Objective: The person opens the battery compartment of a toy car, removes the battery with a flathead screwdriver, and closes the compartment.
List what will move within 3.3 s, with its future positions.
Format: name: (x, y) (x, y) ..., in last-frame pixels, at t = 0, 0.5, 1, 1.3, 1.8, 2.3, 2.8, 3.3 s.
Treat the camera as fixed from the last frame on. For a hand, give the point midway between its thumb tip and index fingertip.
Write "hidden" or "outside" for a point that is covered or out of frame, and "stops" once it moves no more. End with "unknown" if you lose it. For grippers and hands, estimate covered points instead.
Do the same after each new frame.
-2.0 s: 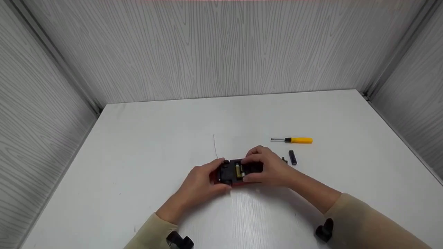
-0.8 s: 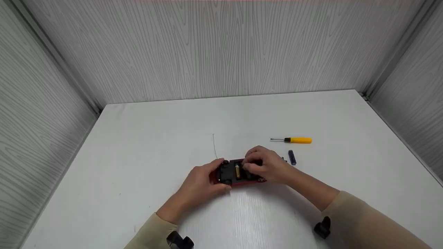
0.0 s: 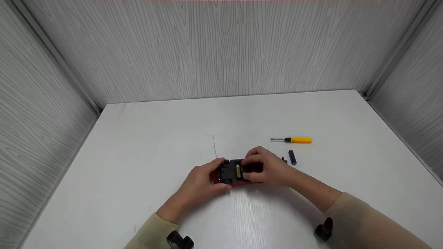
black and silver battery: (243, 169) (243, 171) (244, 172) (245, 171) (249, 168) (266, 155) (286, 152) (297, 153)
right hand: (240, 168) (241, 170) (242, 171) (242, 170) (247, 164) (263, 154) (283, 149) (293, 150)

